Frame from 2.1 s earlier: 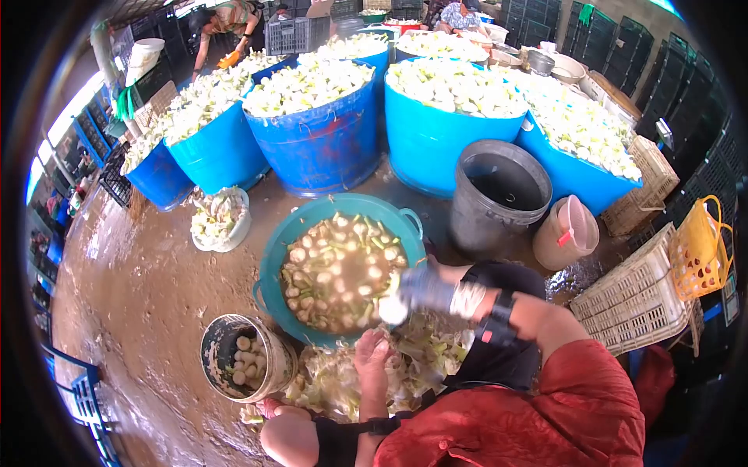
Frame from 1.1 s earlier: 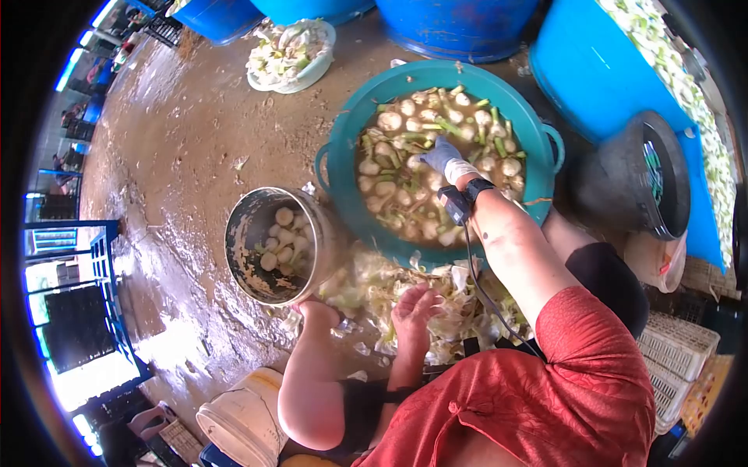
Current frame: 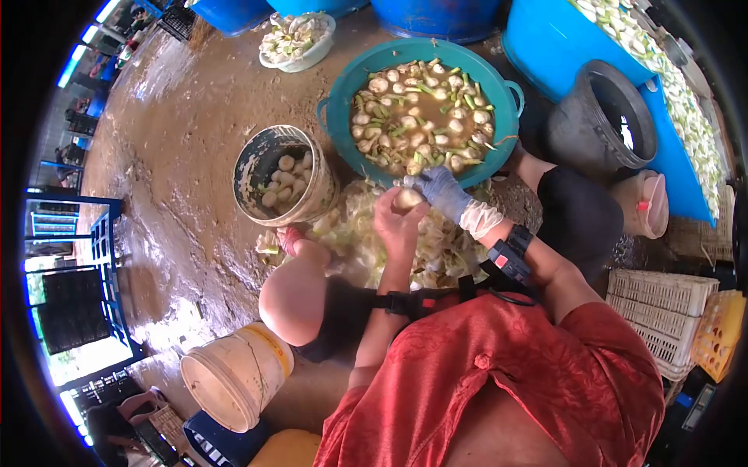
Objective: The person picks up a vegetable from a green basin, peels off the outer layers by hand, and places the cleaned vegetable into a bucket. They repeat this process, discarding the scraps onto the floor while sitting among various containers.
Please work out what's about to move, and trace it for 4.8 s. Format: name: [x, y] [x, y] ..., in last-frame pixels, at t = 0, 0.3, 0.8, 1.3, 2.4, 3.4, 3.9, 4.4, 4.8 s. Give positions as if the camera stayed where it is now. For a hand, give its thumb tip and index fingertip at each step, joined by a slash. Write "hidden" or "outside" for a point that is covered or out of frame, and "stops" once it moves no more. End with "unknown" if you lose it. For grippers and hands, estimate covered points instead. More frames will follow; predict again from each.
white garlic bulb with green stalk: [407, 197] [406, 201] [404, 201] [411, 208] [346, 189] hidden hidden hidden hidden
white garlic bulb with green stalk: hidden hidden hidden hidden hidden [404, 152] [401, 190] [402, 201] [402, 199]
left hand: [423, 204]/[399, 189] [401, 203]/[398, 194] [402, 194]/[412, 197] [399, 201]/[410, 196] [326, 195]/[345, 179] [374, 186]/[380, 183] [419, 196]/[391, 185] [383, 195]/[392, 190] [395, 190]/[412, 196]
right hand: [405, 185]/[416, 186] [425, 201]/[415, 194] [422, 200]/[420, 191] [427, 186]/[428, 179] [442, 242]/[435, 232] [415, 149]/[407, 138] [402, 170]/[406, 183] [418, 196]/[412, 188] [420, 192]/[416, 183]

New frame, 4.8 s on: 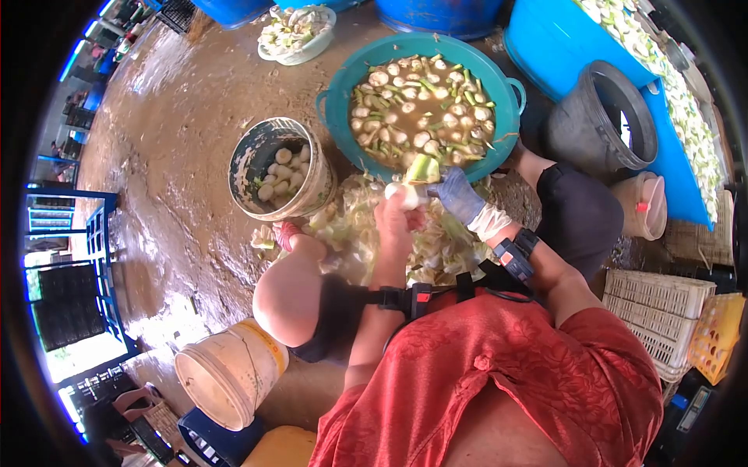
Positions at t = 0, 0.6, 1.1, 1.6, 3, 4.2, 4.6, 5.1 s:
white garlic bulb with green stalk: [402, 195] [413, 198] [415, 197] [430, 208] [429, 198] hidden hidden hidden
left hand: [396, 185]/[412, 191] [412, 201]/[412, 181] [426, 202]/[415, 191] [423, 208]/[430, 197] [415, 195]/[418, 181] [390, 190]/[391, 190] stops
right hand: [421, 188]/[417, 179] [438, 185]/[441, 173] [430, 187]/[429, 182] [440, 175]/[444, 173] [421, 216]/[415, 185] [410, 150]/[418, 130] [406, 147]/[410, 141] [419, 145]/[415, 137]

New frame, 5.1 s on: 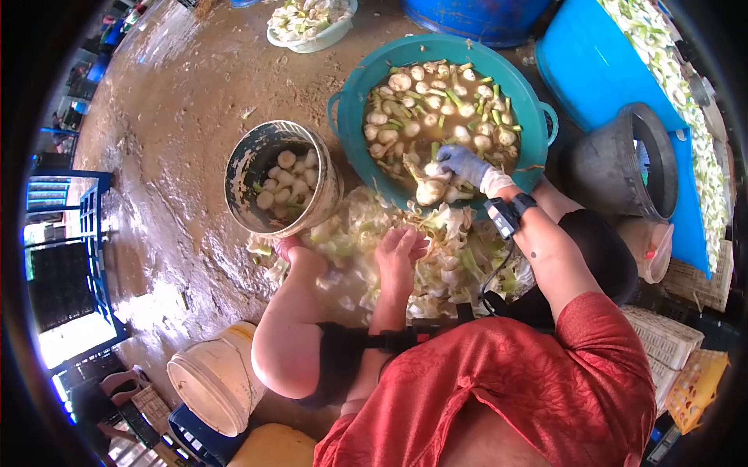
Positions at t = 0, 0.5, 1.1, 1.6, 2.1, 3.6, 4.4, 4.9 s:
white garlic bulb with green stalk: [436, 173] [419, 223] [435, 236] [425, 239] [424, 237] [392, 237] [430, 241] [560, 163]
left hand: [409, 229]/[414, 229] [421, 226]/[414, 212] [443, 249]/[429, 228] [438, 251]/[418, 228] [440, 241]/[434, 232] [377, 232]/[391, 215] [413, 230]/[424, 230] [458, 241]/[465, 254]
right hand: [440, 169]/[436, 160] [442, 224]/[439, 213] [434, 213]/[440, 223] [441, 236]/[438, 227] [442, 239]/[440, 228] [466, 271]/[473, 254] [485, 234]/[480, 218] [567, 198]/[569, 193]

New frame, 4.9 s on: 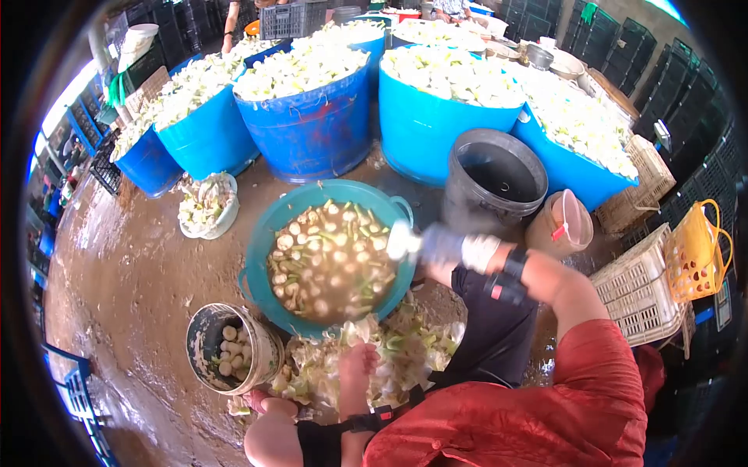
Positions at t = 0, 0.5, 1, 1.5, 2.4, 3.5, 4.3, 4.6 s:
white garlic bulb with green stalk: hidden hidden [313, 312] [321, 349] [325, 354] [329, 359] [307, 358] [327, 354]
left hand: [359, 341]/[372, 348] [369, 343]/[368, 341] [331, 344]/[335, 345] [303, 350]/[318, 345] [343, 355]/[315, 351] [328, 353]/[327, 347] [294, 362]/[301, 345] [309, 355]/[315, 344]
right hand: [421, 262]/[423, 257] [364, 241]/[368, 244] [323, 319]/[314, 308] [331, 343]/[314, 333] [324, 341]/[330, 343] [344, 346]/[340, 341] [386, 351]/[376, 337] [327, 349]/[314, 344]

